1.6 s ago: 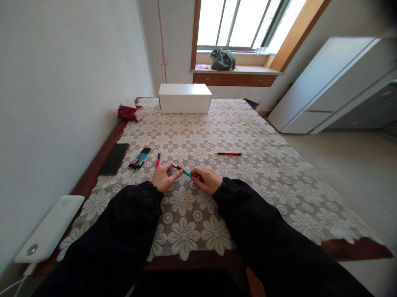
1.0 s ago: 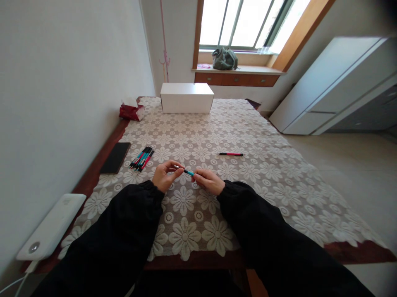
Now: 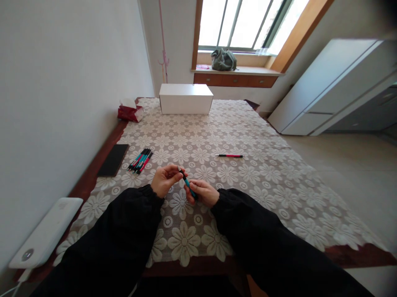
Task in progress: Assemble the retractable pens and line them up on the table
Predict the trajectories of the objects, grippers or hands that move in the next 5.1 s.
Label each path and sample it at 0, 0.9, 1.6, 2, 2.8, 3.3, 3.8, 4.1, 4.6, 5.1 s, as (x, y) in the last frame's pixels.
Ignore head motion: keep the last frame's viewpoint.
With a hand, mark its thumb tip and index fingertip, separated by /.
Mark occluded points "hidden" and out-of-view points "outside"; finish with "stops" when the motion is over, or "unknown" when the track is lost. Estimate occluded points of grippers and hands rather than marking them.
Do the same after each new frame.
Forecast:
teal and black pen barrel: (190, 189) (190, 186) (190, 194) (192, 191) (197, 183) (200, 175) (204, 174) (202, 178) stops
black pen grip with silver tip: (182, 173) (179, 172) (181, 174) (182, 174) (179, 174) (174, 167) (172, 169) stops
left hand: (185, 175)/(183, 173) (184, 174)/(178, 172) (187, 177)/(181, 175) (187, 178)/(181, 175) (186, 175)/(178, 173) (179, 166)/(173, 166) (178, 171)/(173, 166) (175, 173)/(172, 171) (182, 182)/(180, 181) (180, 179)/(180, 181)
right hand: (189, 184)/(188, 193) (186, 186)/(183, 188) (187, 189)/(187, 187) (186, 189)/(187, 187) (189, 183)/(191, 180) (196, 175)/(194, 175) (199, 174)/(197, 174) stops

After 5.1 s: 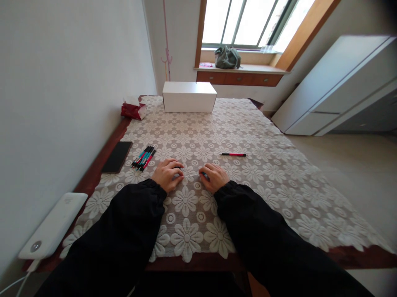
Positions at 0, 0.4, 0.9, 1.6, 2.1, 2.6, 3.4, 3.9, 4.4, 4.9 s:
teal and black pen barrel: (205, 176) (209, 174) (206, 175) (209, 169) hidden hidden (212, 172) (210, 175) (210, 177) (213, 170)
left hand: (183, 177)/(183, 178) (177, 176)/(178, 175) (182, 174)/(181, 176) (176, 179)/(182, 173) (175, 177)/(177, 175) (174, 178)/(176, 177) (179, 178)/(180, 178) (176, 179)/(179, 178) stops
right hand: (200, 174)/(199, 175) (204, 171)/(203, 173) (200, 173)/(199, 174) (203, 171)/(199, 173) (205, 172)/(199, 172) (205, 171)/(204, 172) (206, 172)/(206, 173) (204, 174)/(203, 175) (203, 174)/(204, 177) (207, 170)/(207, 171)

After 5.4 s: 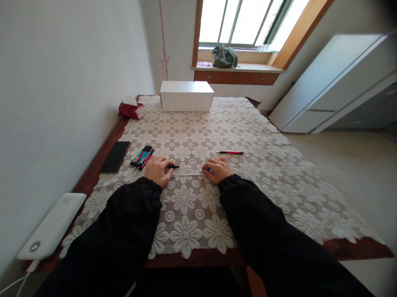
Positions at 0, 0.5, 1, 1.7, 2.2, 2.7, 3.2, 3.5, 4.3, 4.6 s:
left hand: (172, 170)/(174, 167) (171, 171)/(173, 169) (171, 171)/(173, 170) (171, 172)/(173, 171) (172, 172)/(174, 170) (172, 172)/(173, 170) (169, 165)/(170, 167) (171, 167)/(172, 169) (173, 179)/(174, 177) (174, 178)/(173, 179)
right hand: (204, 170)/(203, 171) (204, 170)/(204, 172) (207, 165)/(204, 163) (206, 168)/(203, 167) (204, 170)/(203, 170) (204, 170)/(203, 171) (211, 167)/(206, 167) (209, 167)/(205, 167) (202, 174)/(200, 174) (200, 175)/(200, 176)

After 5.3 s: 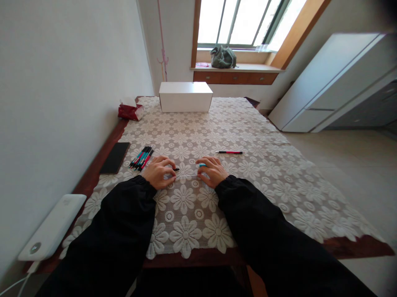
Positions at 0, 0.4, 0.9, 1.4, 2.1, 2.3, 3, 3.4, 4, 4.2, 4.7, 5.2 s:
teal and black pen barrel: (205, 166) (205, 166) (205, 166) (205, 166) (205, 166) (205, 166) (205, 166) (205, 166) (205, 166) (204, 166) (195, 175) (195, 179)
left hand: (175, 178)/(174, 179) (175, 178)/(174, 179) (176, 178)/(176, 179) (179, 179)/(179, 181) (180, 180)/(179, 180) (184, 180)/(183, 176) (184, 183)/(184, 180) (187, 181)/(188, 175) (188, 183)/(188, 181) (186, 178)/(185, 177) (185, 176)/(184, 175) (187, 180)/(185, 177)
right hand: (199, 175)/(198, 176) (199, 175)/(198, 176) (197, 176)/(197, 177) (195, 178)/(195, 180) (201, 171)/(201, 173) (197, 173)/(197, 175) (202, 173)/(201, 175) (192, 177)/(192, 176) (188, 182)/(189, 176) (199, 170)/(196, 167) (193, 176)/(192, 176) (190, 182)/(187, 178)

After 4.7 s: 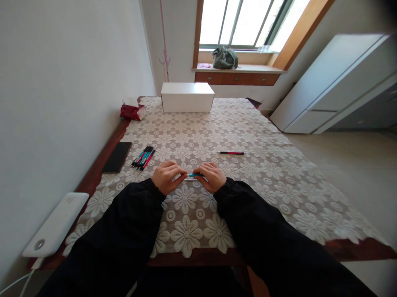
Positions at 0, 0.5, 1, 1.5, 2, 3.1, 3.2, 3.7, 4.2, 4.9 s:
teal and black pen barrel: (197, 175) (197, 178) (205, 168) (204, 168) (203, 169) (201, 176) (201, 176) (200, 179) (198, 178) (196, 180)
thin white ink refill: (191, 180) (190, 181) (191, 179) (191, 179) (193, 178) (191, 176) (191, 173) (189, 170) (188, 173) (186, 172)
left hand: (187, 175)/(186, 175) (188, 179)/(186, 176) (185, 174)/(185, 174) (186, 182)/(186, 179) (186, 176)/(186, 177) (189, 176)/(187, 165) (186, 171)/(179, 156) (189, 174)/(188, 172) stops
right hand: (194, 176)/(194, 176) (192, 181)/(188, 177) (202, 170)/(199, 165) (201, 170)/(199, 164) (202, 170)/(197, 170) (194, 178)/(191, 177) (194, 177)/(193, 175) (195, 176)/(193, 173) (190, 181)/(191, 174) (191, 182)/(188, 177)

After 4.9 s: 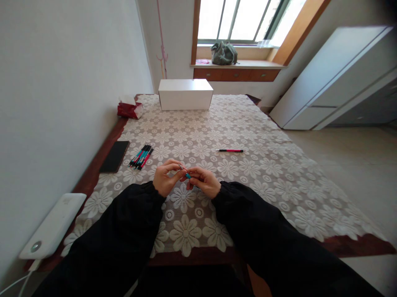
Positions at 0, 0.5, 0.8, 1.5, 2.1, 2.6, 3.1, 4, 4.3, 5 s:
teal and black pen barrel: (194, 179) (194, 182) (194, 183) (192, 182) (194, 183) (195, 176) (198, 170) stops
black pen grip with silver tip: (174, 168) (174, 168) (174, 168) (174, 168) (174, 168) (174, 168) (171, 159) (174, 164) (175, 165) (181, 170)
thin white ink refill: (184, 171) (185, 171) (185, 171) (184, 170) (186, 172) (192, 162) (190, 164) (187, 167) (187, 168) hidden
left hand: (187, 171)/(185, 174) (187, 172)/(186, 174) (187, 172)/(186, 174) (186, 171)/(185, 175) (189, 174)/(186, 177) (179, 172)/(183, 163) (172, 162)/(174, 159) (176, 165)/(178, 164) (176, 167)/(179, 166) (183, 172)/(180, 167)
right hand: (189, 181)/(187, 175) (190, 180)/(187, 175) (190, 181)/(187, 176) (191, 180)/(185, 178) (191, 182)/(185, 178) (195, 175)/(192, 173) (195, 170)/(193, 169) (192, 172)/(190, 171) stops

